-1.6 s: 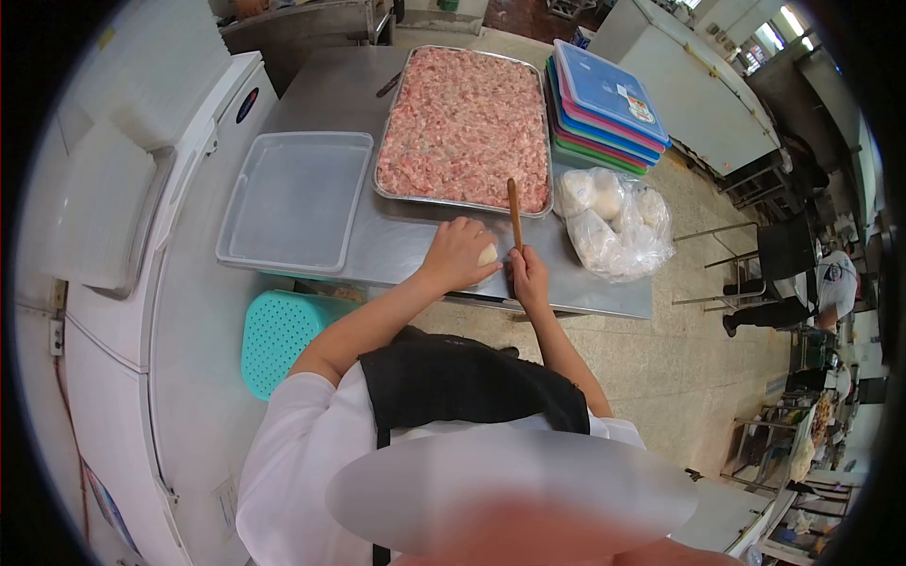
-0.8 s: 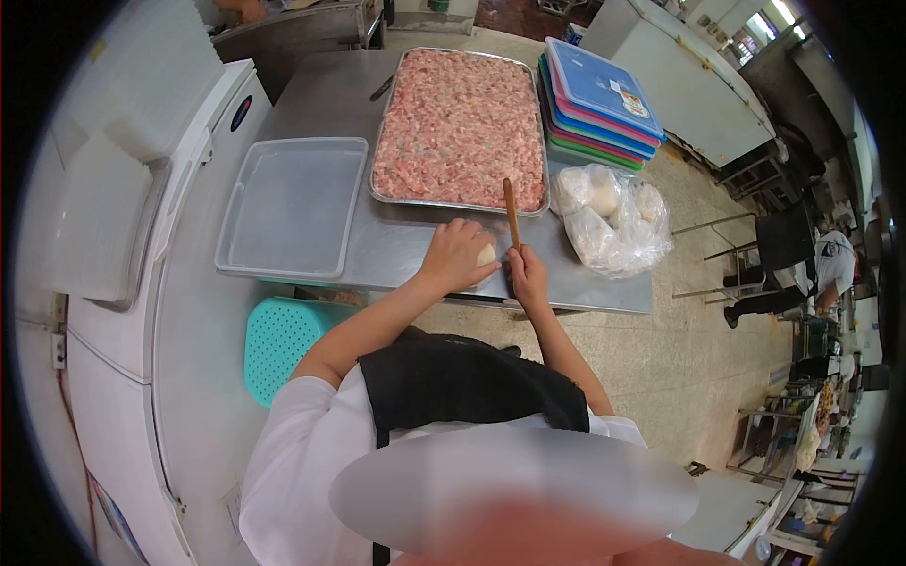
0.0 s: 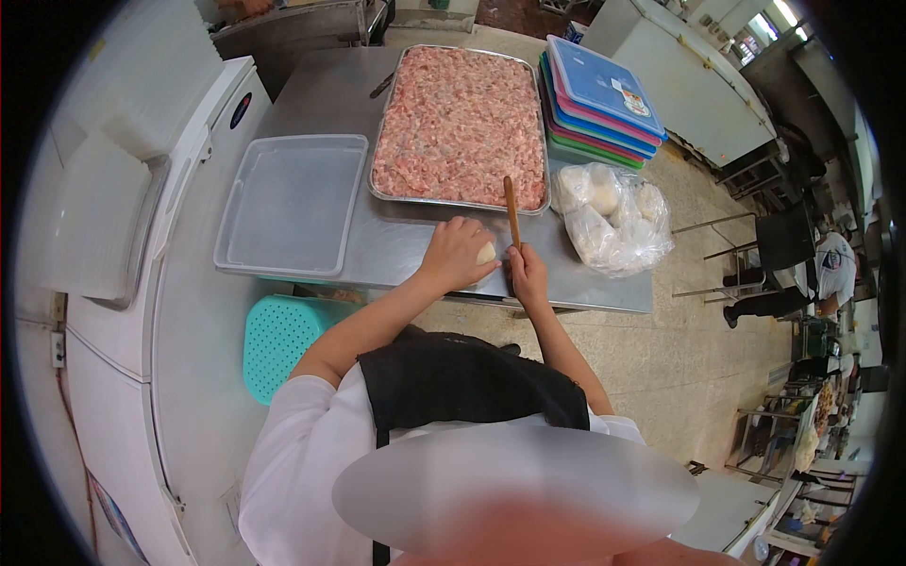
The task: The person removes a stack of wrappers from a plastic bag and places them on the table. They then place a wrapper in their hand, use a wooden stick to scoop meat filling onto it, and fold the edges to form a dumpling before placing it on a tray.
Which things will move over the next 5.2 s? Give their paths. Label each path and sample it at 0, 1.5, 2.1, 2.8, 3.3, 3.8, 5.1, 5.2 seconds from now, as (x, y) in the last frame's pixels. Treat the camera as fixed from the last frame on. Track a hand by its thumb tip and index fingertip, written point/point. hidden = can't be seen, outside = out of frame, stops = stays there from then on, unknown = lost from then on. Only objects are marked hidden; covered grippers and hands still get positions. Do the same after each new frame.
wooden spreading stick: (512, 216) (512, 216) (512, 217) (512, 215) (509, 214) (522, 232) (494, 146) (495, 146)
left hand: (495, 265)/(490, 242) (495, 264)/(489, 242) (497, 256)/(488, 238) (498, 253)/(493, 228) (474, 264)/(470, 247) (483, 247)/(462, 246) (462, 239)/(459, 238) (457, 230)/(458, 230)
right hand: (512, 250)/(510, 256) (512, 250)/(511, 256) (512, 249)/(510, 256) (512, 249)/(513, 257) (513, 249)/(513, 257) (538, 264)/(525, 263) (509, 155)/(514, 157) (519, 157)/(523, 159)

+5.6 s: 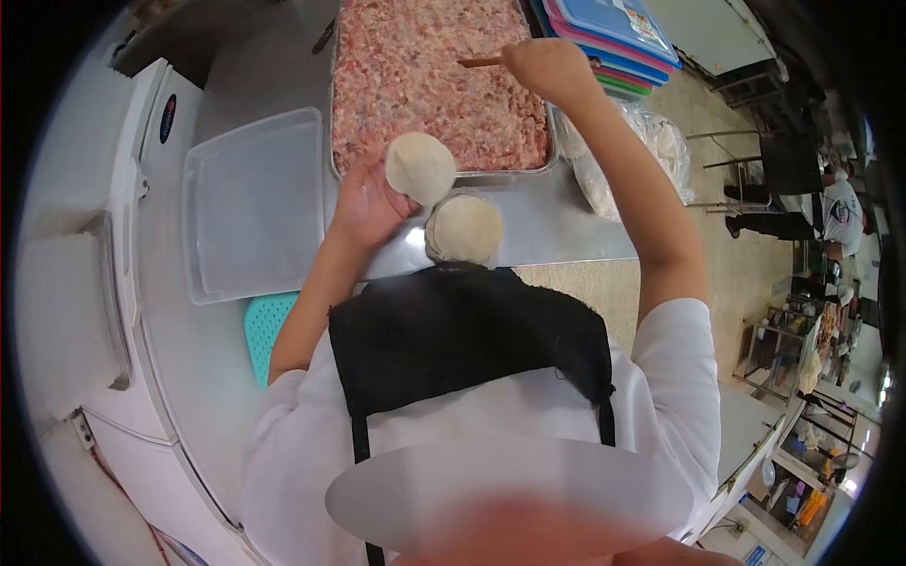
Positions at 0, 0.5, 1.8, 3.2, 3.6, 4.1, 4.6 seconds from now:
wooden spreading stick: (488, 61) (483, 111) (496, 117) (461, 80) (457, 122) (500, 111) (542, 76)
single round dumpling wrapper: (420, 167) (368, 115) (380, 105) (387, 86) (422, 123) (403, 112) (418, 95)
left hand: (374, 146)/(416, 136) (347, 104)/(363, 90) (363, 94)/(373, 85) (383, 82)/(403, 56) (440, 143)/(438, 110) (431, 127)/(415, 105) (447, 116)/(445, 89)
right hand: (518, 62)/(520, 61) (495, 122)/(506, 116) (497, 116)/(497, 120) (504, 108)/(498, 101) (502, 147)/(489, 137) (544, 135)/(539, 121) (552, 117)/(528, 110)

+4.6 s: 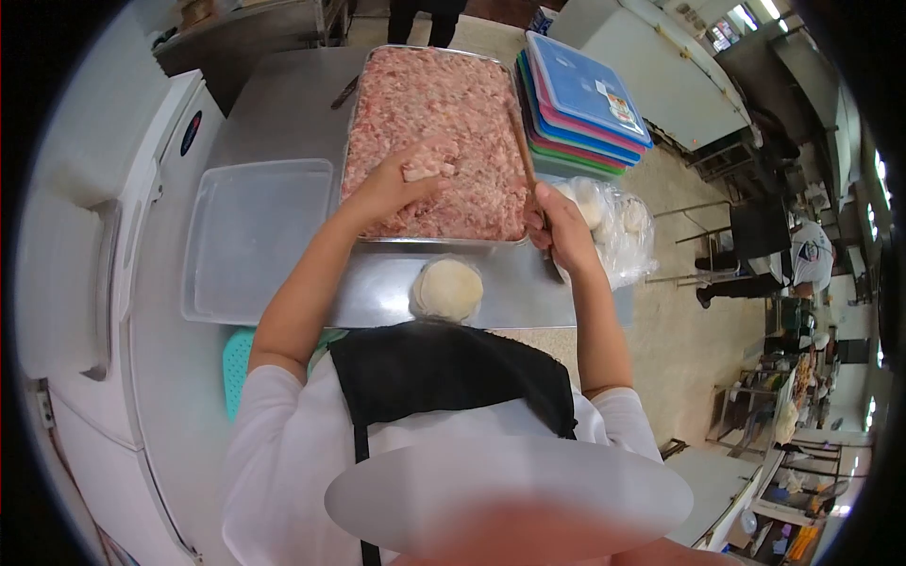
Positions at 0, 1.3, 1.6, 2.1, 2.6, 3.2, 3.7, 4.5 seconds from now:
wooden spreading stick: (527, 158) (646, 301) (632, 293) (661, 260) (699, 212) (467, 226) (455, 202) (463, 199)
single round dumpling wrapper: (425, 166) (455, 204) (466, 216) (515, 236) (528, 247) (429, 228) (416, 191) (425, 191)
left hand: (446, 187)/(447, 163) (466, 215)/(462, 206) (476, 219)/(469, 216) (512, 237)/(502, 236) (525, 258)/(516, 220) (447, 233)/(438, 209) (434, 200)/(421, 183) (441, 210)/(427, 179)
right hand: (532, 194)/(512, 187) (653, 316)/(652, 317) (636, 301)/(638, 300) (633, 314)/(625, 309) (672, 247)/(672, 231) (519, 243)/(508, 235) (499, 232)/(497, 215) (514, 222)/(509, 209)

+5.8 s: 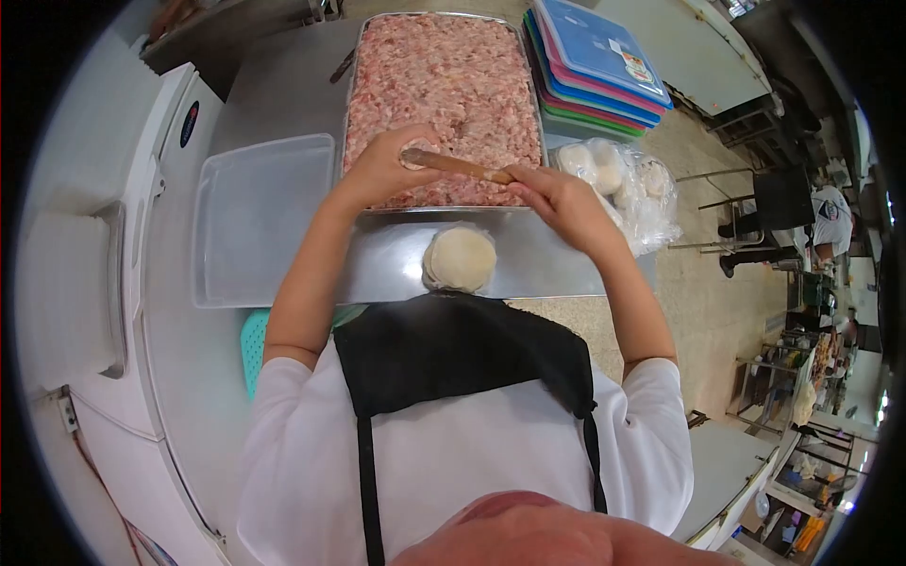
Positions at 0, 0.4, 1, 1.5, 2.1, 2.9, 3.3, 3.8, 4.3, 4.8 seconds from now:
wooden spreading stick: (460, 167) (460, 151) (503, 144) (511, 127) (493, 150) (491, 155) (489, 157) (488, 156) (490, 161) (501, 168)
single round dumpling wrapper: (413, 156) (384, 146) (319, 145) stops
left hand: (439, 175)/(432, 149) (410, 164)/(396, 132) (326, 155)/(301, 124) (327, 153)/(308, 122) (445, 203)/(446, 184) (347, 78)/(349, 64) (364, 71)/(376, 82) (348, 120)/(350, 91) (476, 286)/(480, 250) (484, 281)/(483, 252)
right hand: (522, 190)/(518, 173) (517, 178)/(507, 164) (525, 186)/(515, 176) (547, 132)/(557, 136) (521, 161)/(524, 162) (504, 164)/(515, 168) (501, 165)/(512, 169) (505, 169)/(512, 170) (510, 175)/(510, 169) (525, 190)/(516, 176)

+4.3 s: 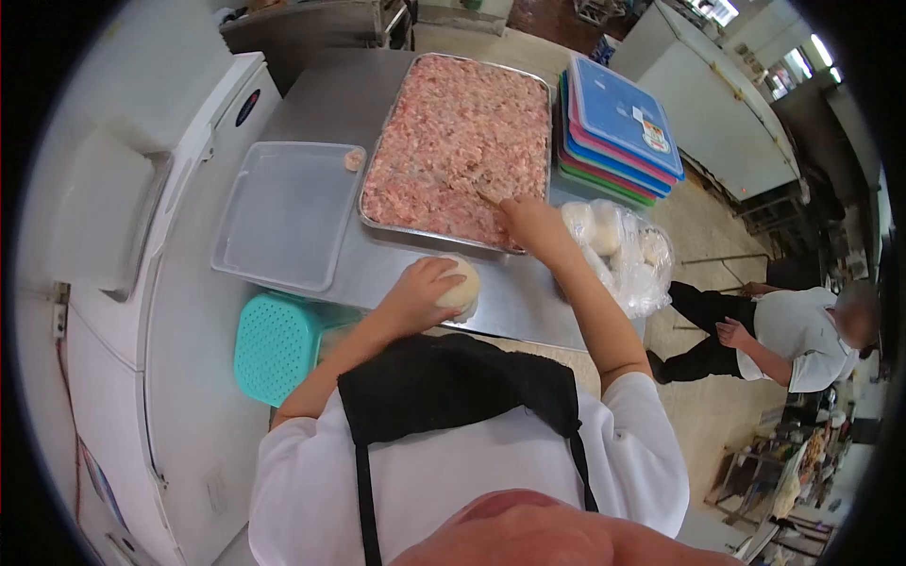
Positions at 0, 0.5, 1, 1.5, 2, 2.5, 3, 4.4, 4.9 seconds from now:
wooden spreading stick: (493, 202) (500, 210) (495, 204) (511, 222) (511, 222) (511, 222) (511, 222) (484, 213) (490, 195)
left hand: (453, 309)/(463, 277) (462, 306)/(466, 280) (465, 305)/(464, 283) (381, 168)/(372, 144) (384, 169)/(370, 142) (388, 171)/(370, 144) (385, 169)/(372, 143) (458, 288)/(456, 279) (460, 303)/(463, 276)
right hand: (507, 217)/(510, 213) (517, 233)/(512, 219) (512, 224)/(511, 221) (559, 205)/(562, 193) (566, 125)/(565, 111) (577, 134)/(573, 121) (558, 161)/(561, 144) (496, 221)/(496, 228) (515, 214)/(513, 205)

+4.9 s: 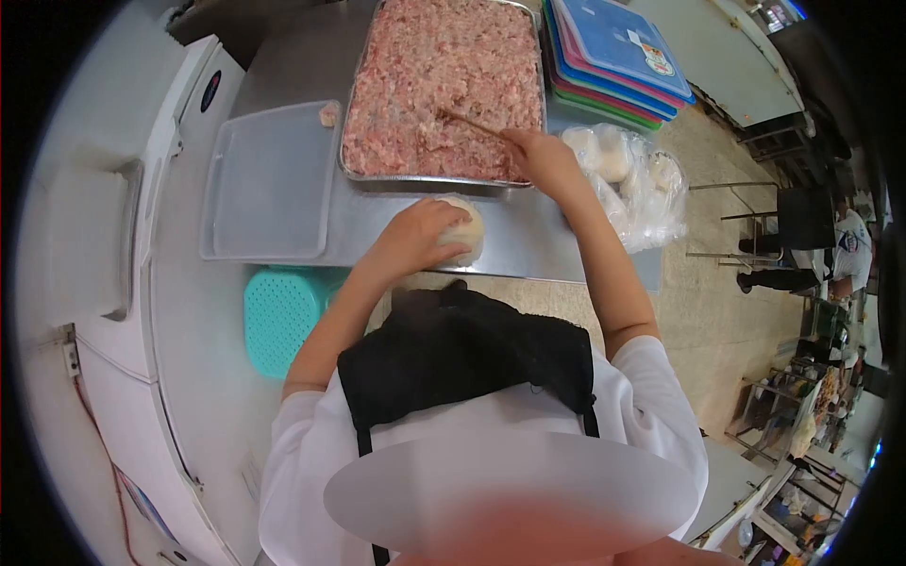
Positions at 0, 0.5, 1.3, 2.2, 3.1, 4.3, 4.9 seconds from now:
wooden spreading stick: (481, 127) (511, 237) (513, 437) (556, 475) (508, 469) (472, 552) (467, 557)
left hand: (463, 248)/(463, 219) (358, 279)/(361, 269) (336, 464)/(333, 459) (360, 499)/(359, 497) (379, 486)/(371, 485) outside/(471, 562) outside
right hand: (512, 145)/(509, 136) (513, 274)/(500, 265) (518, 452)/(520, 455) (556, 488)/(559, 490) (515, 486)/(519, 481) outside/(475, 561) outside

